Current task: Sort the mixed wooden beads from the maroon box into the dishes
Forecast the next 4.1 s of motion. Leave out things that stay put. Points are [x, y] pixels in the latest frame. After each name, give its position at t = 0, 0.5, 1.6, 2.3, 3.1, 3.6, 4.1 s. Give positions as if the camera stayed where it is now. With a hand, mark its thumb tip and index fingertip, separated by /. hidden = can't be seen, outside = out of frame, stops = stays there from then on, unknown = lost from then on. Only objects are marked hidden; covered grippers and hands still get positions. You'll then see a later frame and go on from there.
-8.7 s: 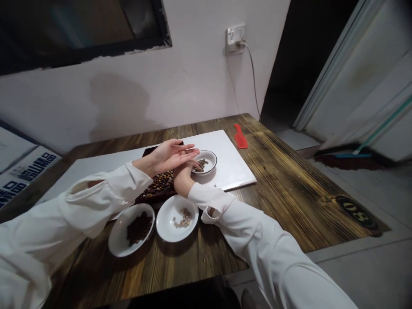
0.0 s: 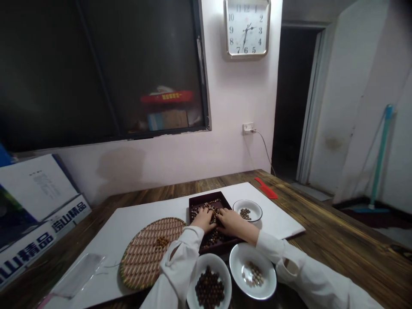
left hand: [216, 225]/[214, 215] [213, 222]/[215, 223] [215, 223]/[215, 222] [214, 223]/[216, 222] [217, 225]/[219, 222] unknown
right hand: [219, 228]/[219, 219] [218, 223]/[216, 219] [218, 220]/[219, 220] [219, 222]/[219, 220] [212, 221]/[213, 225] [220, 231]/[217, 231] [230, 238]/[227, 243]

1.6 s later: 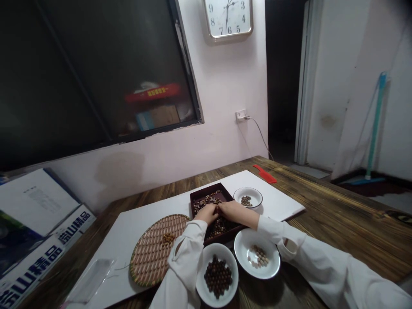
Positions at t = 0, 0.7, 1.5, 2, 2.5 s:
right hand: [220, 211]/[221, 210] [221, 213]/[221, 211] [213, 213]/[215, 217] [222, 222]/[219, 222] [232, 227]/[230, 232]

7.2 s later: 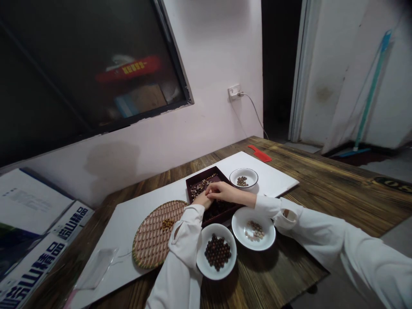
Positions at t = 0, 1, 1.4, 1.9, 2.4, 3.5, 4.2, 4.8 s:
left hand: [215, 194]/[219, 194] [213, 194]/[217, 202] [215, 193]/[218, 203] [212, 182]/[216, 194] [214, 183]/[217, 198] [213, 183]/[218, 197] [214, 187]/[219, 196] [218, 199]/[218, 196]
right hand: [207, 196]/[206, 196] [207, 195]/[203, 193] [207, 191]/[201, 189] [211, 178]/[204, 180] [211, 178]/[205, 185] [211, 176]/[207, 185] [211, 177]/[209, 183] [213, 176]/[210, 180]

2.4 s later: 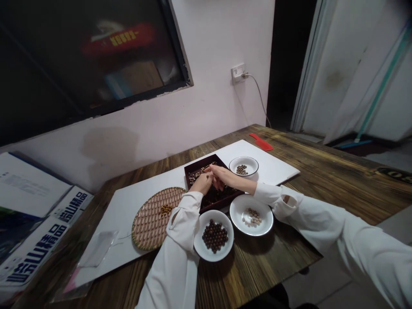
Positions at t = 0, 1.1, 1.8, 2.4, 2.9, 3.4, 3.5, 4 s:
left hand: [213, 171]/[216, 185] [212, 171]/[216, 184] [213, 174]/[218, 183] [216, 186]/[217, 183] stops

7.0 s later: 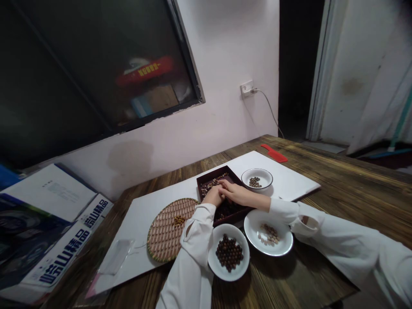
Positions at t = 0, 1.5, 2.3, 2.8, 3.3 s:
left hand: [224, 193]/[229, 190] [227, 183]/[226, 184] [218, 179]/[219, 177] [219, 181]/[223, 181] [227, 185]/[228, 186]
right hand: [218, 189]/[217, 183] [227, 174]/[224, 182] [225, 184]/[220, 183] [223, 186]/[219, 187] [220, 208]/[232, 212]

